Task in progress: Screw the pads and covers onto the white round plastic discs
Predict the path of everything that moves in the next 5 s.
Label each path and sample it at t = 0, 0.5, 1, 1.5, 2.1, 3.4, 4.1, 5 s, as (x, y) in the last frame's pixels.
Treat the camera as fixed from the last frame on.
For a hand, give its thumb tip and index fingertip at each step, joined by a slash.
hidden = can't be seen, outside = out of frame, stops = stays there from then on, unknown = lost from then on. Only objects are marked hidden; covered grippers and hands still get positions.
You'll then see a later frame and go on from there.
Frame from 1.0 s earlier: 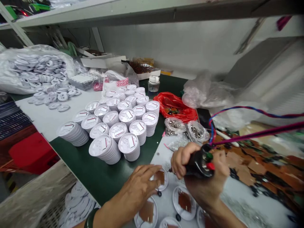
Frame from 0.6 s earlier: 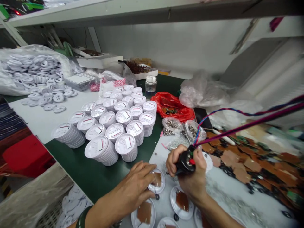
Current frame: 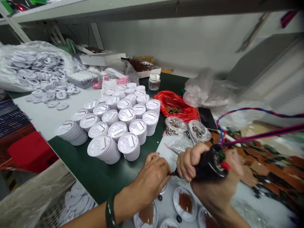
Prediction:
black electric screwdriver: (207, 165) (198, 172) (183, 175) (196, 169) (209, 174) (176, 163) (191, 166) (168, 161)
left hand: (168, 176)/(170, 177) (160, 181)/(166, 184) (157, 188)/(164, 191) (156, 191)/(165, 186) (168, 183)/(170, 185) (157, 191)/(163, 190) (161, 181)/(163, 188) (156, 190)/(165, 186)
right hand: (234, 149)/(198, 166) (217, 151)/(186, 174) (191, 159)/(170, 179) (218, 153)/(189, 169) (241, 152)/(200, 174) (190, 145)/(166, 164) (218, 145)/(183, 171) (176, 144)/(159, 164)

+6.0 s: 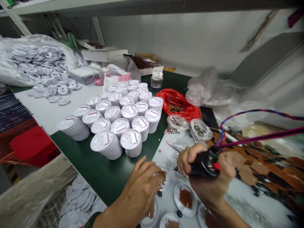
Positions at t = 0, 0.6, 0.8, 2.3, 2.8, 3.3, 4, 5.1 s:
black electric screwdriver: (203, 165) (216, 171) (221, 175) (225, 188) (200, 164) (197, 163) (229, 182) (178, 219)
left hand: (158, 181)/(167, 182) (173, 177)/(173, 175) (171, 182)/(169, 183) (143, 224)/(152, 215) (144, 191)/(158, 193) (163, 171)/(167, 173) (171, 185)/(168, 185) (142, 217)/(152, 216)
right hand: (220, 149)/(189, 163) (259, 156)/(209, 173) (262, 150)/(217, 175) (258, 172)/(204, 188) (222, 147)/(192, 161) (216, 147)/(191, 160) (276, 157)/(225, 180) (189, 194)/(161, 221)

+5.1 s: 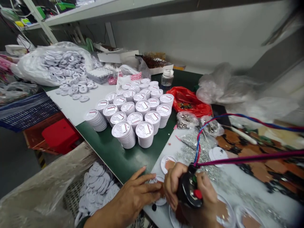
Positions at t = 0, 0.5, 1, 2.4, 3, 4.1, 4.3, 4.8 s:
black electric screwdriver: (189, 189) (196, 162) (201, 141) (218, 158) (200, 173) (177, 184) (228, 182) (218, 160)
left hand: (154, 196)/(163, 196) (155, 200)/(164, 193) (154, 201)/(161, 197) (174, 175)/(172, 173) (154, 190)/(165, 188) unknown

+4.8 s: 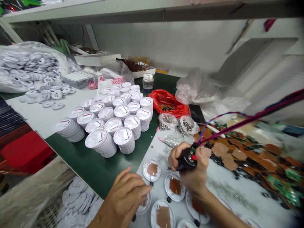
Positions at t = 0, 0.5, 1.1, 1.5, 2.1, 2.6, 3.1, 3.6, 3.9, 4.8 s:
black electric screwdriver: (187, 159) (197, 160) (218, 166) (187, 160) (213, 171) (220, 203) (197, 219) (216, 177) (187, 158) (223, 188)
left hand: (140, 193)/(152, 191) (159, 172)/(167, 171) (167, 169)/(170, 170) (155, 165)/(160, 166) (170, 184)/(166, 182) (167, 210)/(172, 208) outside/(165, 225) (164, 223)/(161, 224) (163, 218)/(161, 221) (169, 192)/(169, 199)
right hand: (200, 147)/(180, 159) (214, 145)/(188, 159) (249, 146)/(209, 164) (201, 145)/(180, 159) (246, 150)/(207, 173) (244, 180)/(206, 208) (206, 199)/(180, 221) (249, 166)/(203, 177) (203, 143)/(181, 155) (256, 159)/(214, 188)

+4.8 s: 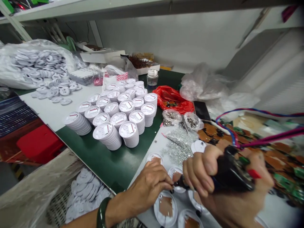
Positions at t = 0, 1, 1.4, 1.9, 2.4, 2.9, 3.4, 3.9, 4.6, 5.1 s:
black electric screwdriver: (226, 175) (200, 156) (193, 151) (190, 147) (221, 164) (211, 184) (188, 190) (182, 206) (247, 162) (231, 166)
left hand: (172, 183)/(172, 189) (168, 220)/(166, 219) (167, 212)/(168, 218) (159, 171)/(166, 170) (169, 173)/(170, 176) (163, 198)/(168, 197) (165, 214)/(166, 215) (167, 219)/(168, 216) (186, 175)/(190, 169) (172, 166)/(186, 165)

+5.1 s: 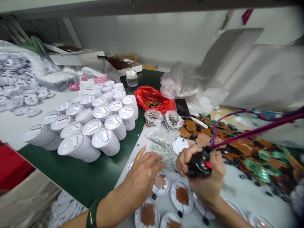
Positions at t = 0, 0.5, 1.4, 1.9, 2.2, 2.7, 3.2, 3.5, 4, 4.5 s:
black electric screwdriver: (198, 165) (220, 171) (235, 176) (228, 174) (220, 175) (236, 175) (247, 184) (257, 195) (271, 212) outside
left hand: (152, 169)/(166, 166) (178, 179)/(175, 179) (179, 179)/(179, 180) (179, 181)/(179, 183) (180, 182)/(180, 183) (173, 170)/(175, 176) (179, 185)/(176, 185) (177, 187)/(179, 193) (183, 199)/(184, 203) outside
right hand: (213, 150)/(188, 164) (253, 154)/(210, 170) (278, 162)/(224, 175) (263, 157)/(217, 174) (255, 153)/(215, 172) (281, 158)/(225, 173) (299, 162)/(238, 184) outside/(248, 194) outside/(262, 211) (297, 215)/outside

